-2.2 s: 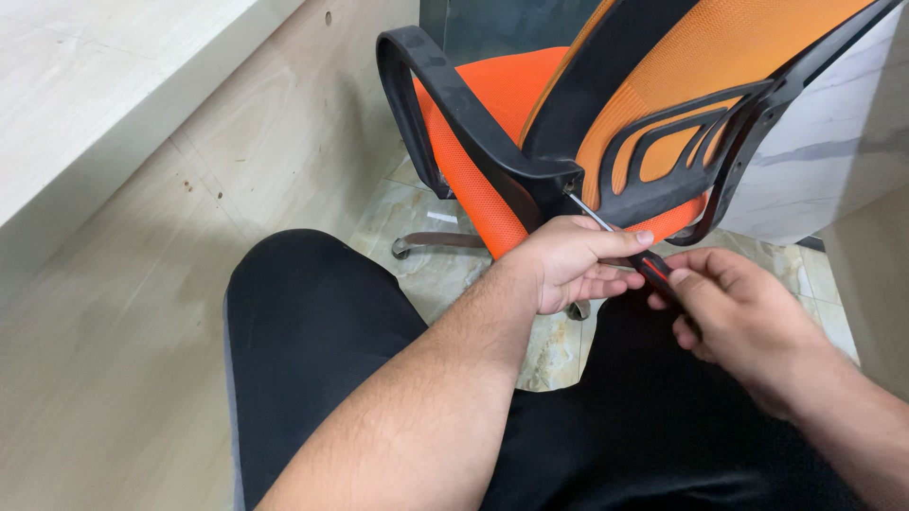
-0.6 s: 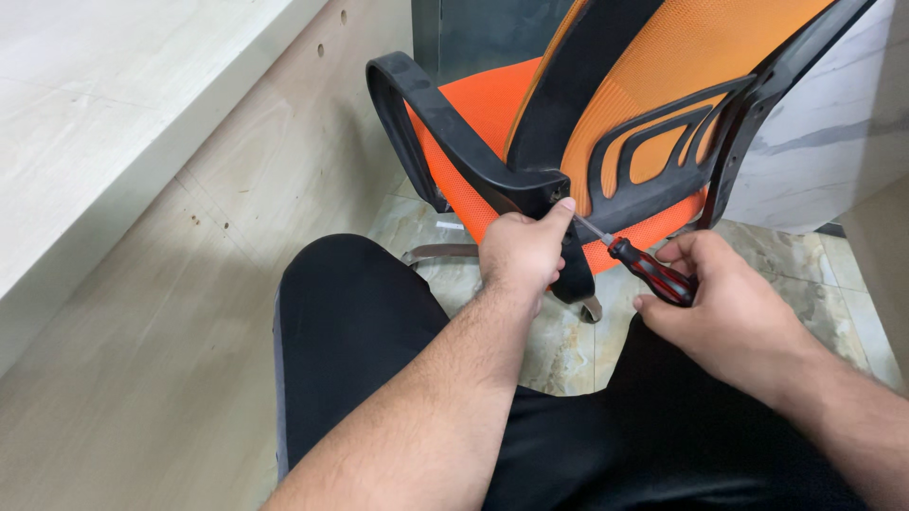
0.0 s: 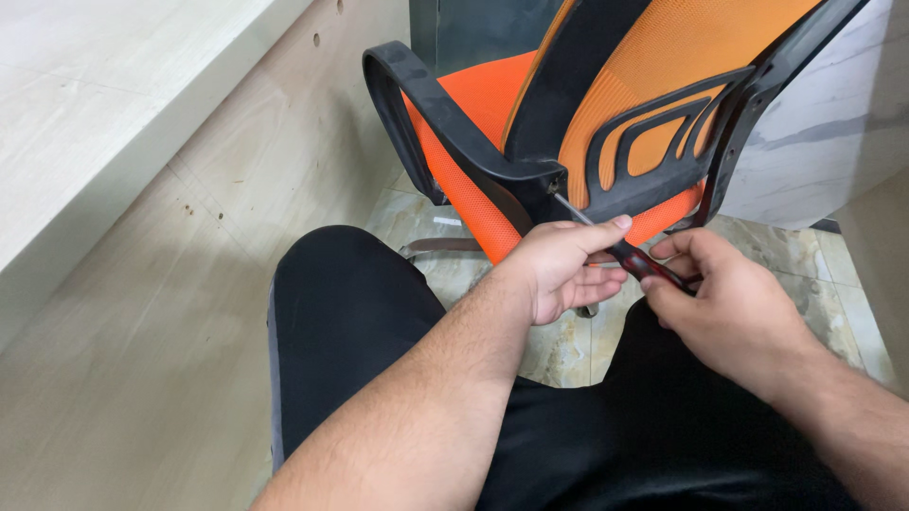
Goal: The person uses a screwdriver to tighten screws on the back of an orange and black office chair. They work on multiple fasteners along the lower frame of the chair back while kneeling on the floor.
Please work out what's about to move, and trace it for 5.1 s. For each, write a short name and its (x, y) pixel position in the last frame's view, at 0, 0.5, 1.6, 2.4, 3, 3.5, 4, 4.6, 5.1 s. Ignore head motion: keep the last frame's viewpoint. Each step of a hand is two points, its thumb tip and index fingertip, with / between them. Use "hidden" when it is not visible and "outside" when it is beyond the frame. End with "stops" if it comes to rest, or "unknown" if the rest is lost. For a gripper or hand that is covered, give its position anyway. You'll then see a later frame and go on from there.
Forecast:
left hand: (621, 222)/(614, 242) (649, 244)/(640, 257) (646, 242)/(639, 253) (639, 234)/(628, 253) (643, 241)/(635, 256) (645, 242)/(643, 256) (641, 246)/(636, 251) (637, 241)/(631, 253) (637, 241)/(625, 257)
right hand: (651, 287)/(668, 269) (663, 279)/(676, 263) (650, 263)/(644, 284) (648, 284)/(653, 262) (665, 287)/(670, 283) (669, 271)/(654, 286) (663, 274)/(654, 289) (663, 281)/(664, 300) (665, 315)/(677, 290)

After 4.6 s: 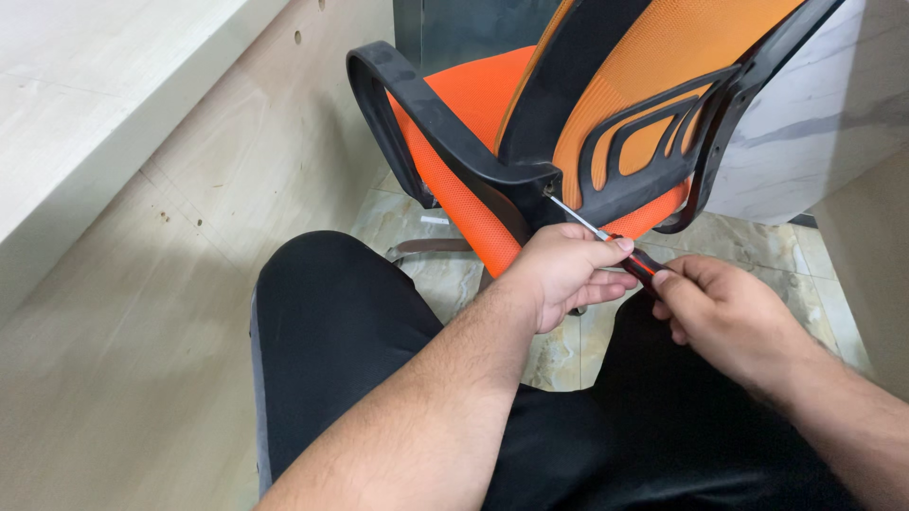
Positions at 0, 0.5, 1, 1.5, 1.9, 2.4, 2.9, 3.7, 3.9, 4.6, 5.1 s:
right hand: (656, 279)/(657, 297) (658, 312)/(670, 286) (659, 313)/(670, 292) (656, 310)/(665, 292) (653, 307)/(663, 266) (651, 306)/(667, 275) (655, 302)/(665, 283) (652, 309)/(668, 286) (660, 287)/(666, 303) (648, 300)/(655, 291) (659, 318)/(678, 304)

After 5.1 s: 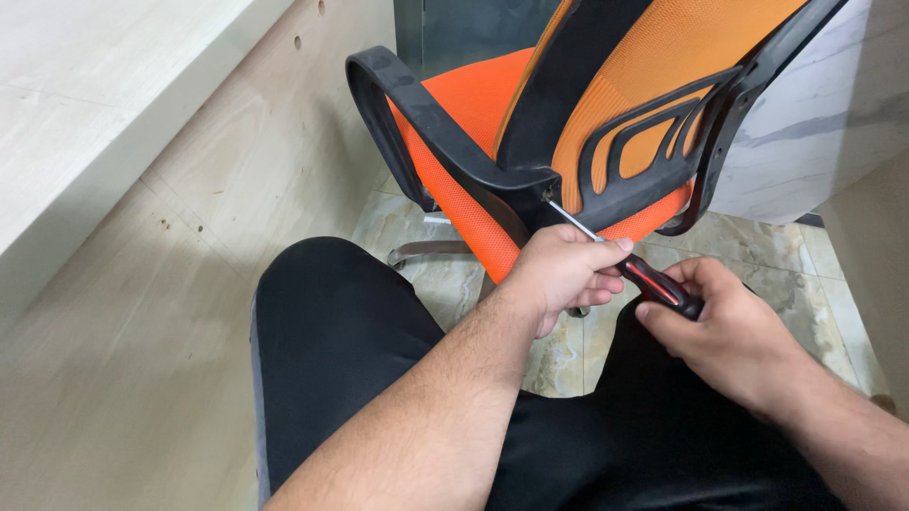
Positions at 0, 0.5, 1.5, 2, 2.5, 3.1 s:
right hand: (660, 320)/(678, 305) (650, 317)/(663, 299) (656, 313)/(673, 287) (658, 314)/(677, 281) (660, 311)/(672, 288) (663, 287)/(653, 302)

